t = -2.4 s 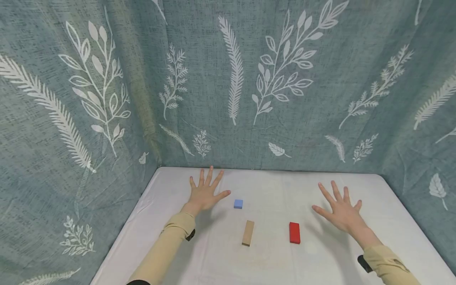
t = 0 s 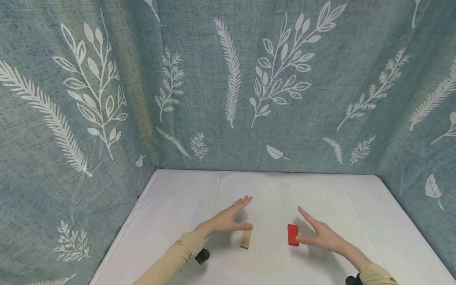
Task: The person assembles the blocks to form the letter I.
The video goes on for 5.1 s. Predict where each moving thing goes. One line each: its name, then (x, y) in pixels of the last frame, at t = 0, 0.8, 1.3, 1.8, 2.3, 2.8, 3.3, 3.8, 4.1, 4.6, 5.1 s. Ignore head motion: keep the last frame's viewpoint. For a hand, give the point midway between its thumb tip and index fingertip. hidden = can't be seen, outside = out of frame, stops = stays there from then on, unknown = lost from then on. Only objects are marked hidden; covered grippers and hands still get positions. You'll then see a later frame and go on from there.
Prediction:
red rectangular block: (293, 235) (293, 235) (293, 235) (293, 235) (294, 235) (294, 235) (293, 234) (290, 225) (288, 225) (284, 225) (281, 227)
left hand: (242, 209) (241, 227) (238, 231) stops
right hand: (286, 219) (283, 227) (283, 231) (283, 233) (283, 232) (283, 233) (282, 231) (280, 223) (278, 222) (274, 223) (271, 225)

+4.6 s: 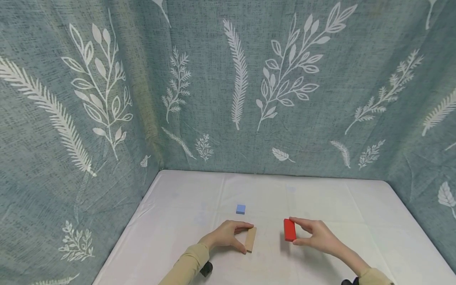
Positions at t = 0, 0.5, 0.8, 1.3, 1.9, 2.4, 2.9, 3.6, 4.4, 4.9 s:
red rectangular block: (289, 230) (286, 232) (285, 235) (284, 241) (283, 245) (283, 248) stops
right hand: (280, 227) (276, 229) (274, 231) (273, 236) (273, 241) (272, 244) stops

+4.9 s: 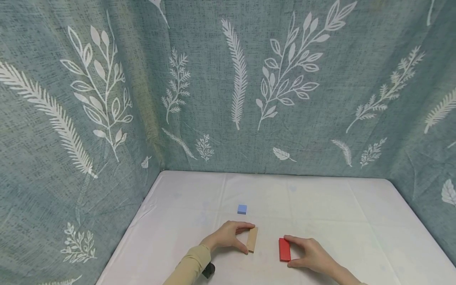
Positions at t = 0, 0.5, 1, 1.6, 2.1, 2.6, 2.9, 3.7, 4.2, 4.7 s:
natural wood rectangular block: (252, 239) (252, 239) (252, 239) (252, 239) (252, 239) (252, 239) (249, 231) (249, 206) (256, 202) (263, 202)
left hand: (243, 236) (243, 235) (243, 235) (243, 235) (243, 235) (244, 235) (240, 227) (240, 203) (246, 200) (253, 200)

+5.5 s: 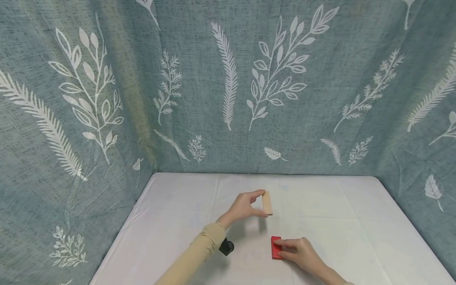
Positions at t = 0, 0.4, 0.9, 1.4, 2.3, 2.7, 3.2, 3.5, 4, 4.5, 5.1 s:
natural wood rectangular block: (267, 203) (272, 203) (276, 203) (277, 207) (275, 209) (275, 213) (274, 216) (274, 218) (275, 221) (275, 224) (275, 225)
left hand: (257, 201) (262, 201) (266, 201) (266, 205) (265, 208) (265, 210) (264, 213) (264, 215) (265, 219) (265, 222) (266, 223)

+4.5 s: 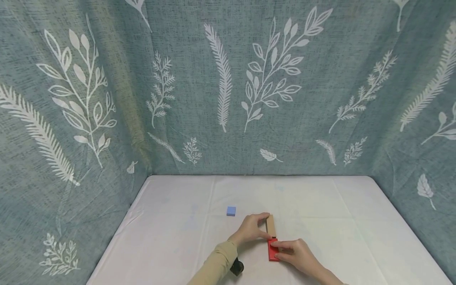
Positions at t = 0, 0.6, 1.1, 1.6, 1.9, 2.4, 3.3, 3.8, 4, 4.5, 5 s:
left hand: (261, 223) (263, 225) (262, 225) (262, 225) (262, 226) (262, 225) (262, 226) (261, 224) (259, 221) (251, 204) (234, 189)

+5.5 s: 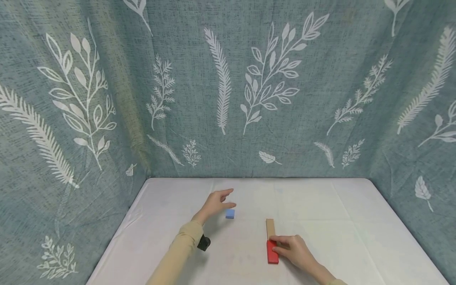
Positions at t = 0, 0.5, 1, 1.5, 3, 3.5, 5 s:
small blue square block: (230, 214) (230, 214) (230, 214) (230, 214) (229, 214) (229, 210) (243, 188)
left hand: (226, 195) (224, 203) (222, 209) (222, 210) (219, 212) (219, 208) (233, 186)

